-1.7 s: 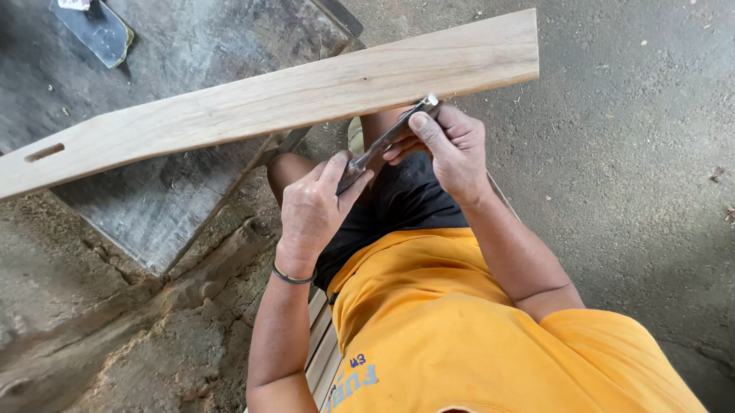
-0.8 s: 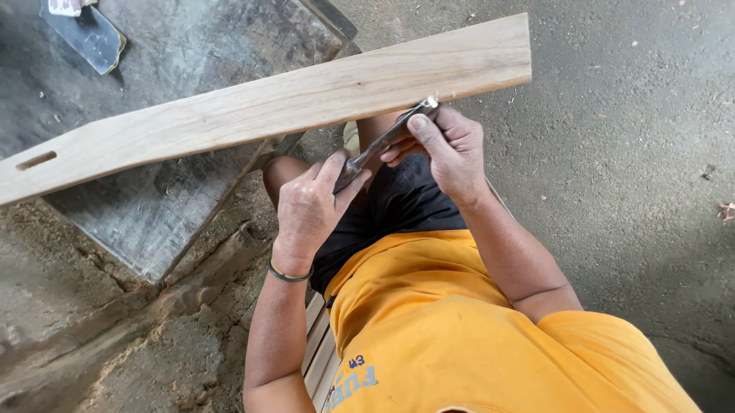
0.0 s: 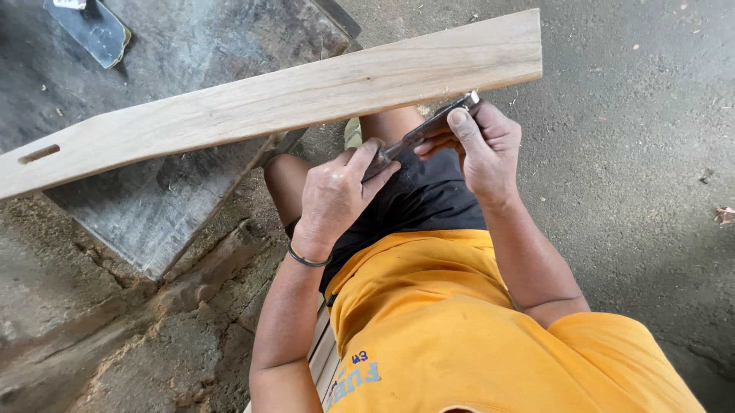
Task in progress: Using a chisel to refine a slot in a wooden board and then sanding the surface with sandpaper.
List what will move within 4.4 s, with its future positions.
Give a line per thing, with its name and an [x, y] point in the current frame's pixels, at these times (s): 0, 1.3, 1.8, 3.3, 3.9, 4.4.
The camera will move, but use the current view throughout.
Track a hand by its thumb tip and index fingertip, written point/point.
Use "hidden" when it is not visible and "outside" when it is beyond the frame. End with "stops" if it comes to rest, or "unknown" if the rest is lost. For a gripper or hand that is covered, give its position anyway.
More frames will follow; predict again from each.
long pale wooden board with slots: [144, 130] [176, 128] [204, 135] [197, 134] stops
chisel with blue handle: [411, 139] [541, 142] [611, 103] [417, 154] [414, 153] [401, 155]
left hand: [395, 167]/[379, 146] [304, 120]/[322, 120] [339, 124]/[350, 131] [372, 137]/[376, 130] [366, 139]/[368, 131] [354, 144]/[354, 136]
right hand: [455, 114]/[441, 124] [563, 99]/[546, 112] [629, 54]/[608, 64] [423, 154]/[420, 163] [418, 151]/[422, 160] [402, 156]/[406, 164]

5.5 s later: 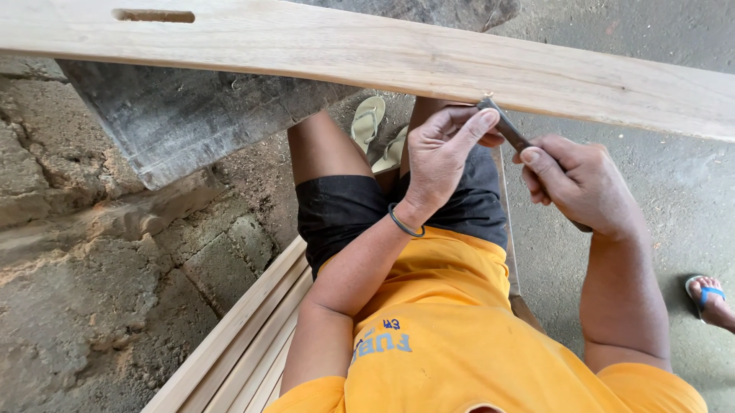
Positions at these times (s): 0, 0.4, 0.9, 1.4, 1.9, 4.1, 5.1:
long pale wooden board with slots: [304, 39] [304, 39] [304, 39] [304, 39] [304, 39] [361, 44] [388, 36]
chisel with blue handle: [528, 154] [531, 154] [510, 149] [502, 144] [473, 139] [543, 160] [552, 174]
left hand: [489, 120]/[488, 117] [491, 120]/[490, 117] [465, 116]/[467, 114] [455, 112]/[457, 110] [419, 105]/[423, 103] [230, 100]/[188, 55] [419, 73]/[412, 1]
right hand: [527, 154]/[520, 171] [527, 155]/[530, 182] [511, 149]/[511, 172] [500, 146]/[499, 167] [464, 139]/[477, 170] [523, 170]/[521, 155] [543, 182]/[538, 164]

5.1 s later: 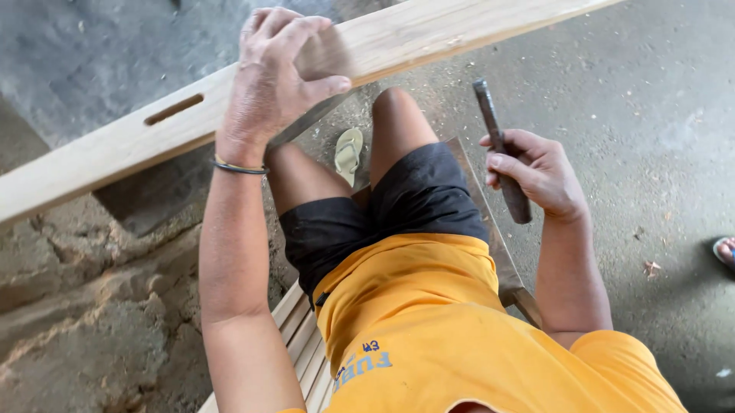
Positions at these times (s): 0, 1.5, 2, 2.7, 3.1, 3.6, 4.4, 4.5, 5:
long pale wooden board with slots: [316, 63] [331, 57] [305, 65] [288, 79] [286, 81] [279, 80] [295, 74] [291, 73] [281, 74]
chisel with blue handle: [501, 151] [424, 149] [207, 4] [171, 7] stops
folded piece of sandpaper: hidden hidden hidden outside [267, 56] [296, 66] [522, 11] outside outside
left hand: [347, 87]/[324, 31] outside outside outside [129, 131]/[110, 120] [156, 115]/[150, 124] [142, 105]/[143, 120] [138, 104]/[140, 119] [139, 95]/[139, 112]
right hand: [490, 159]/[482, 144] [405, 168]/[393, 152] [193, 27]/[175, 12] outside [275, 80]/[270, 73] [286, 117]/[279, 84] [541, 0]/[497, 31] outside outside

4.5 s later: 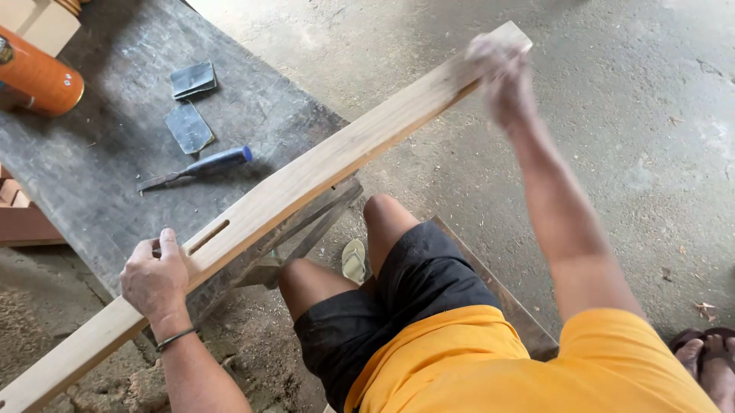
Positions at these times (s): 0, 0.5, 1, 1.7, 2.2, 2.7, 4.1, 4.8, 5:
long pale wooden board with slots: [280, 193] [274, 195] [276, 189] [274, 194] [273, 190] [262, 199] [291, 181] stops
folded piece of sandpaper: [482, 50] [480, 63] [494, 51] [454, 85] [531, 65] [502, 65] [457, 90] [480, 70] [411, 120]
left hand: [166, 232]/[166, 245] [167, 226]/[166, 241] [269, 230]/[227, 198] [266, 234]/[225, 202] [265, 230]/[224, 201] [266, 236]/[225, 202] [321, 195]/[281, 160] stops
right hand: [483, 51]/[462, 63] [476, 74]/[462, 80] [498, 66]/[504, 43] [454, 108]/[456, 82] [553, 50]/[541, 46] [513, 48]/[511, 63] [446, 86]/[452, 83] [479, 57]/[486, 67] [399, 112]/[405, 118]

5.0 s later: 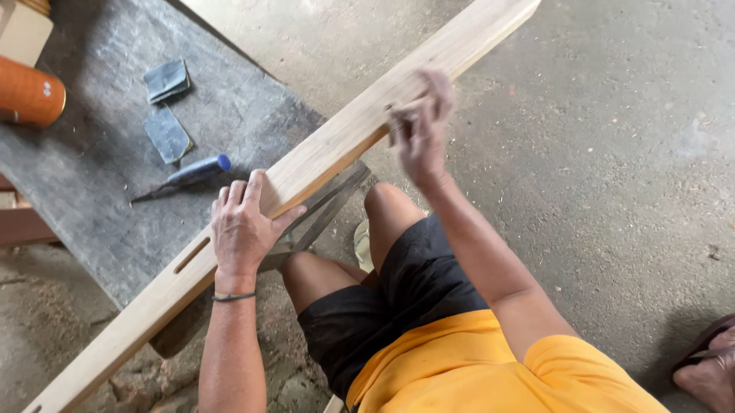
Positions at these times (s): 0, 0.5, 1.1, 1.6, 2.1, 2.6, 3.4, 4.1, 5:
long pale wooden board with slots: [268, 195] [268, 194] [268, 195] [266, 201] [264, 183] [262, 180] [276, 168] [272, 172] [267, 174]
folded piece of sandpaper: [402, 118] [369, 144] [448, 62] [498, 5] outside [415, 27] [333, 98] [354, 84] [228, 218]
left hand: [304, 207]/[257, 172] [306, 206]/[258, 173] [306, 206]/[259, 173] [307, 206]/[258, 173] [306, 196]/[258, 160] [238, 242]/[194, 229] [178, 296]/[133, 298] [176, 297]/[129, 301] [192, 299]/[141, 300]
right hand: [389, 110]/[395, 118] [360, 141]/[358, 142] [454, 58]/[466, 54] [505, 16]/[490, 18] outside [414, 38]/[407, 37] [335, 104]/[321, 110] [357, 95]/[354, 82] [239, 238]/[230, 230]

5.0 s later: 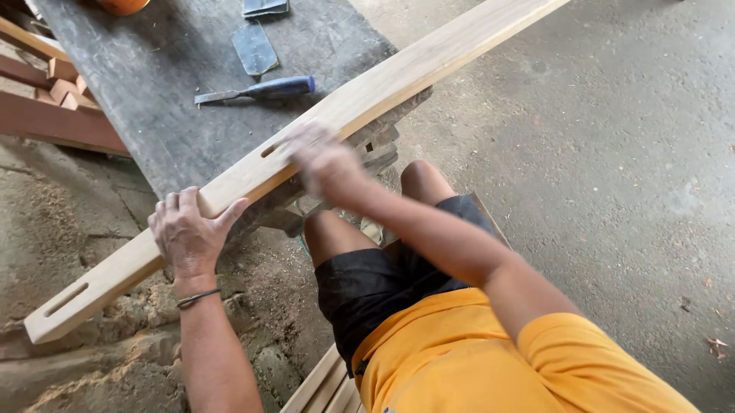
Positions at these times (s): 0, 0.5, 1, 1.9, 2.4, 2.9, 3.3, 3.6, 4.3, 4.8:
long pale wooden board with slots: [350, 106] [357, 102] [350, 102] [358, 104] [356, 100] [354, 99] [356, 98] [339, 109] [328, 116] [326, 122]
folded piece of sandpaper: [299, 140] [428, 47] [310, 114] [361, 109] [367, 110] [221, 215] [325, 122] [192, 225] [185, 227] [166, 266]
left hand: [248, 206]/[198, 194] [249, 209]/[197, 199] [244, 204]/[197, 208] [186, 257]/[136, 252] [182, 260]/[135, 252] [173, 265]/[130, 245] [88, 288]/[71, 292] [86, 293]/[71, 293] [79, 297]/[56, 297] [127, 276]/[105, 258]
right hand: [302, 163]/[297, 151] [428, 57]/[428, 57] [329, 128]/[311, 129] [362, 126]/[348, 118] [381, 123]/[362, 118] [250, 215]/[210, 224] [341, 128]/[322, 120] [224, 223]/[182, 228] [210, 235]/[174, 236] [181, 263]/[169, 266]

